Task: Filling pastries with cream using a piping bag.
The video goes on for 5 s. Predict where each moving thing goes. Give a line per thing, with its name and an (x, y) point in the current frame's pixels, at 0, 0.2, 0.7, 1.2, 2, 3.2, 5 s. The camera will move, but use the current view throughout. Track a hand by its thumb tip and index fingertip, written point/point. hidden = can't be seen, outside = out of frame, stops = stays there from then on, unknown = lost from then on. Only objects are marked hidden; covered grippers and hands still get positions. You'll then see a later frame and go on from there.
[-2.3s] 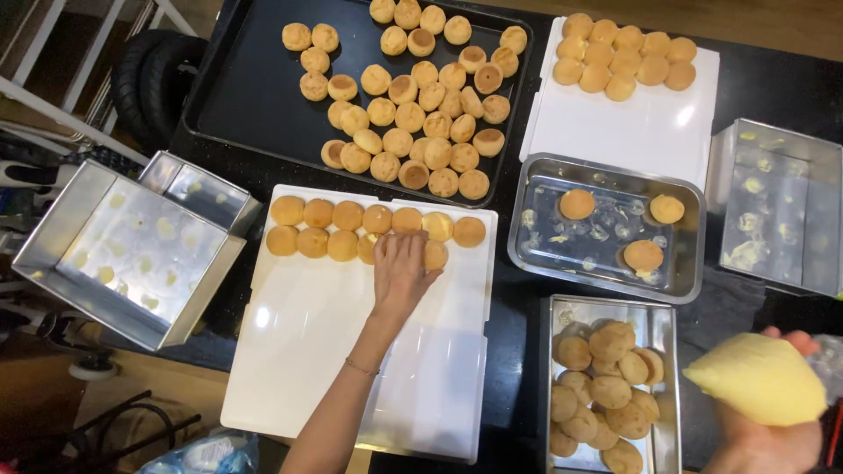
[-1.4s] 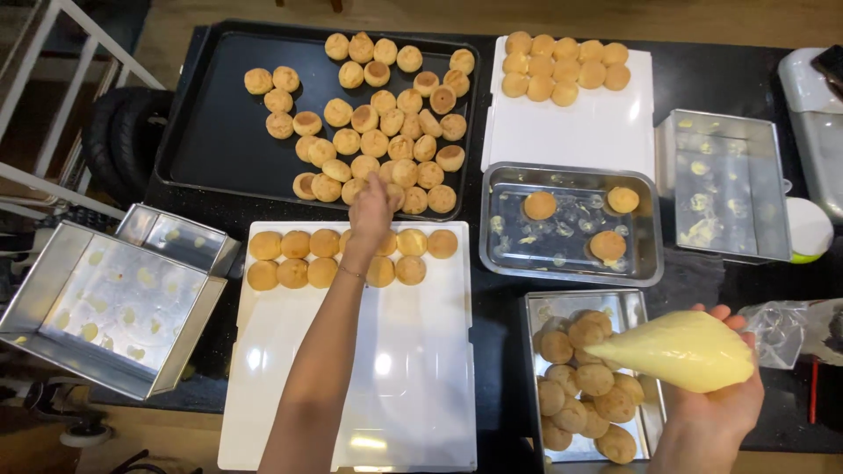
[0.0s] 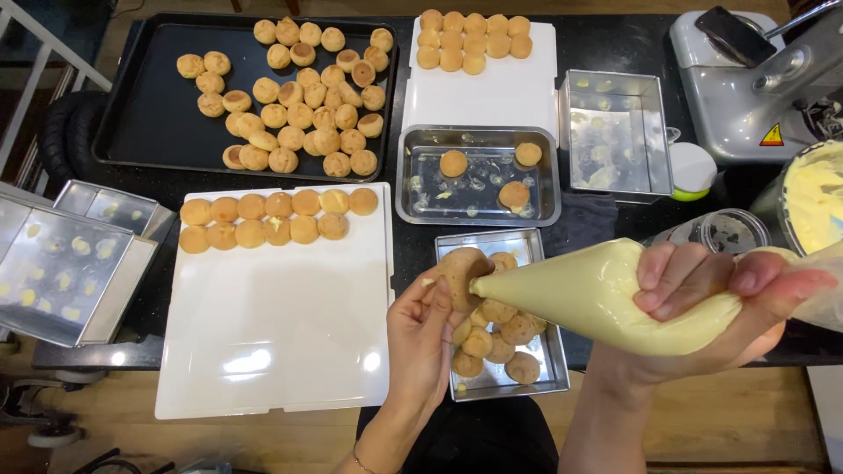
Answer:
piping bag of yellow cream: (619, 296) (618, 297) (626, 291) (594, 283) (601, 275) outside (688, 373)
round golden pastry: (464, 276) (461, 278) (471, 274) (471, 265) (472, 259) (765, 219) (377, 226)
left hand: (441, 281)/(461, 266) (439, 282)/(463, 268) (446, 277)/(470, 256) (442, 244)/(478, 236) (440, 242)/(470, 230) (758, 225)/(755, 189) (390, 242)/(369, 207)
right hand: (819, 294)/(722, 297) (812, 305)/(720, 298) (820, 294)/(729, 290) (769, 285)/(686, 270) (762, 272)/(685, 248) outside (759, 443)/(739, 432)

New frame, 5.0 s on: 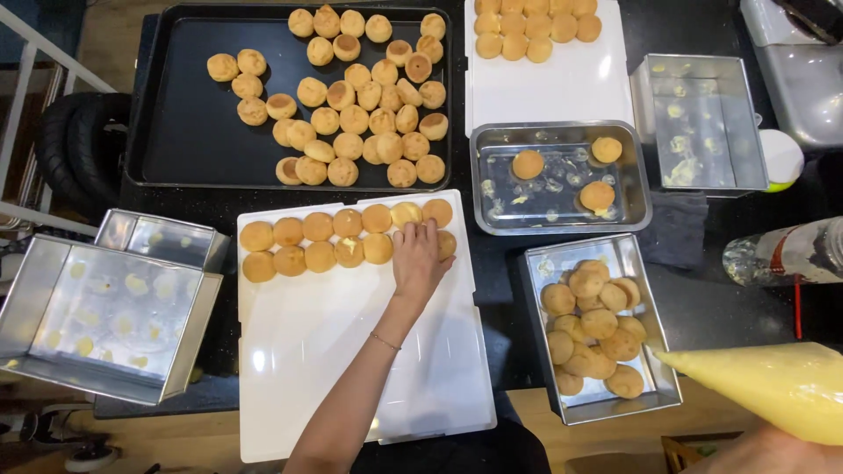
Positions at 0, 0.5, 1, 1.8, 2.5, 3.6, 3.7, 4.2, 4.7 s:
piping bag of yellow cream: (777, 384) hidden hidden (433, 326) (411, 278) (620, 310) (648, 331) (812, 459) outside
left hand: (455, 260)/(433, 225) (418, 206)/(405, 191) (432, 225)/(409, 196) (467, 224)/(532, 190) (538, 52)/(535, 77) (351, 339)/(322, 307) (359, 340)/(331, 306) (373, 312)/(439, 314) outside

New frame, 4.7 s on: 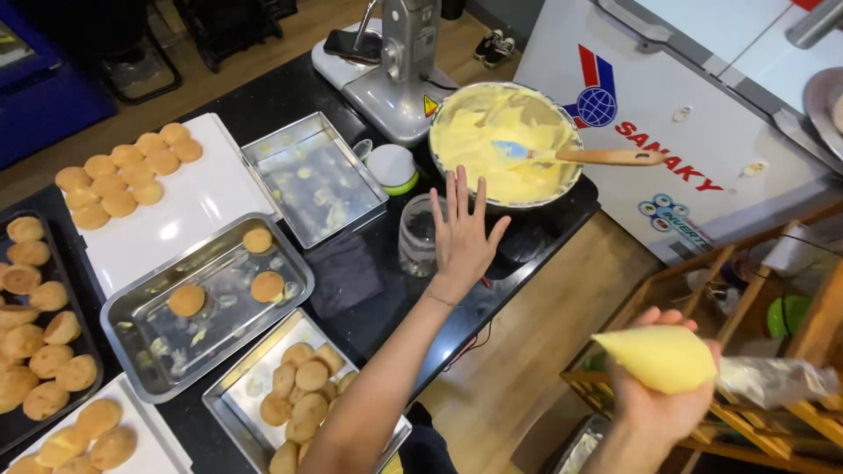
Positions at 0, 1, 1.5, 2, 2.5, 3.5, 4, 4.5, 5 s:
piping bag of yellow cream: (663, 358) (286, 352) (143, 430) outside outside outside outside outside outside
left hand: (509, 220)/(482, 180) outside outside outside outside outside outside outside outside
right hand: (715, 348)/(696, 334) (314, 304)/(292, 314) (165, 376)/(135, 394) (60, 422)/(26, 450) outside outside outside outside outside

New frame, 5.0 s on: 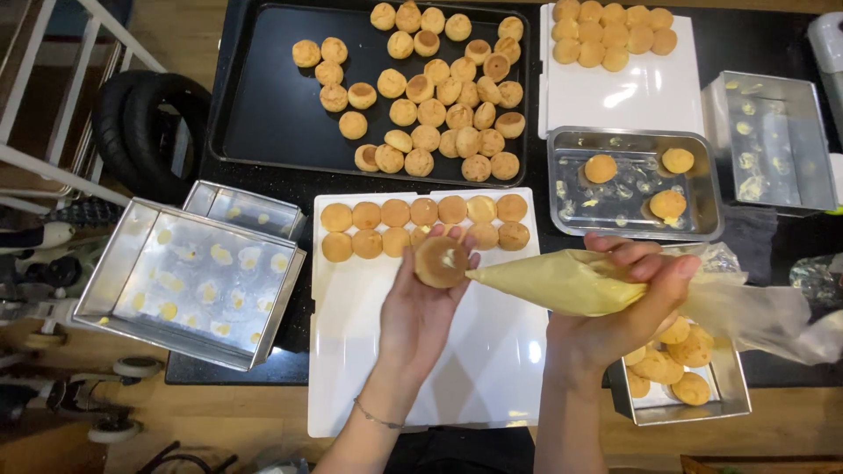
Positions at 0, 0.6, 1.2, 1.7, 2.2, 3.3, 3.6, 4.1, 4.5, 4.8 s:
piping bag of yellow cream: (573, 282) (577, 268) (548, 252) (557, 278) (527, 277) (552, 320) (551, 315) (514, 313) (508, 305) (466, 286)
round golden pastry: (441, 261) (327, 276) (328, 272) stops
round golden pastry: (352, 125) (352, 125) (352, 125) (374, 102) (409, 262) (441, 293) (441, 291) (427, 291) (421, 286) (399, 271)
left hand: (405, 247)/(441, 228) (343, 287)/(309, 258) (338, 177)/(335, 167) (375, 104)/(363, 92) (383, 259)/(409, 243) (410, 300)/(444, 282) (407, 302)/(439, 277) (390, 274)/(434, 259) (371, 268)/(425, 250) (356, 258)/(391, 234)
right hand: (703, 272)/(643, 276) (675, 247)/(637, 265) (617, 233)/(590, 239) (652, 276)/(608, 284) (674, 297)/(595, 296) (748, 329)/(643, 345) (739, 322)/(641, 334) (669, 310)/(591, 325) (661, 304)/(580, 329) (574, 278)/(527, 286)

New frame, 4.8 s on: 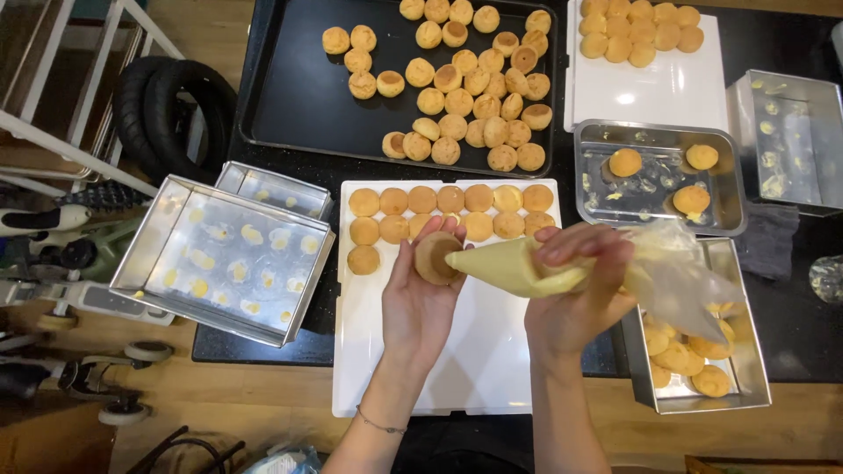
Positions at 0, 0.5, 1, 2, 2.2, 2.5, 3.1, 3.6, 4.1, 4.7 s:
piping bag of yellow cream: (524, 266) (543, 257) (828, 444) outside outside outside (757, 299) (663, 293) (575, 276) (586, 261)
round golden pastry: (437, 257) (384, 249) (679, 245) outside outside (838, 158) (405, 242) (374, 250) hidden hidden
left hand: (404, 241)/(438, 218) (349, 241)/(382, 217) (655, 214)/(706, 213) outside outside outside (428, 246)/(399, 223) (394, 263)/(361, 229) (611, 114)/(677, 134) (624, 62)/(590, 117)
right hand: (639, 256)/(586, 266) (662, 220)/(614, 232) outside outside outside outside outside (766, 269)/(748, 274) (664, 193)/(615, 177) (634, 193)/(603, 187)

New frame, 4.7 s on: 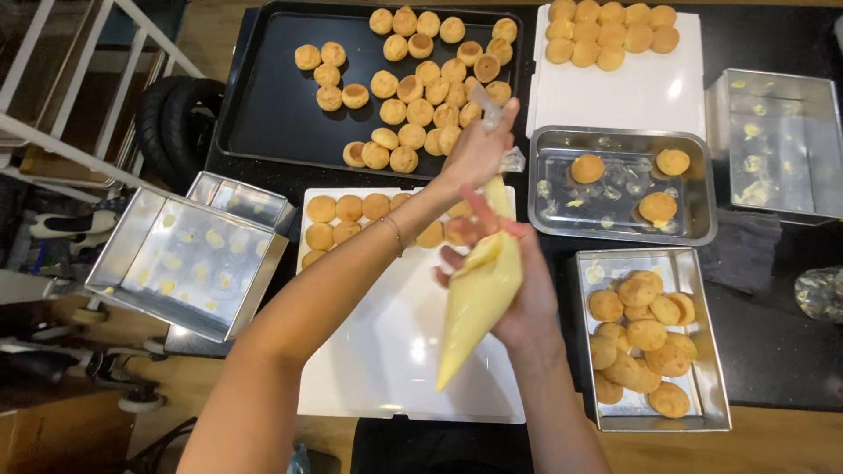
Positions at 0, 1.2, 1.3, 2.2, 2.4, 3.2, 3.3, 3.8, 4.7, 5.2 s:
piping bag of yellow cream: (482, 290) (506, 273) (503, 278) (539, 248) (550, 234) (486, 298) (479, 298) (470, 296) (497, 293) (481, 292)
round golden pastry: (354, 96) (348, 104) (360, 112) (403, 122) (433, 213) (408, 289) (403, 291) (400, 287) (414, 280) (431, 279)
left hand: (513, 102)/(500, 151) (361, 123)/(354, 87) (362, 120)/(364, 99) (379, 115)/(408, 108) (412, 209)/(443, 198) (388, 289)/(428, 274) (380, 289)/(420, 275) (371, 286)/(418, 270) (394, 284)/(422, 258) (395, 257)/(439, 243)
right hand: (505, 225)/(472, 221) (572, 265)/(536, 262) (573, 269)/(534, 268) (649, 250)/(590, 248) (708, 249)/(624, 237) (659, 300)/(562, 295) (649, 286)/(554, 296) (637, 280)/(545, 303) (656, 286)/(578, 296) (622, 289)/(556, 288)

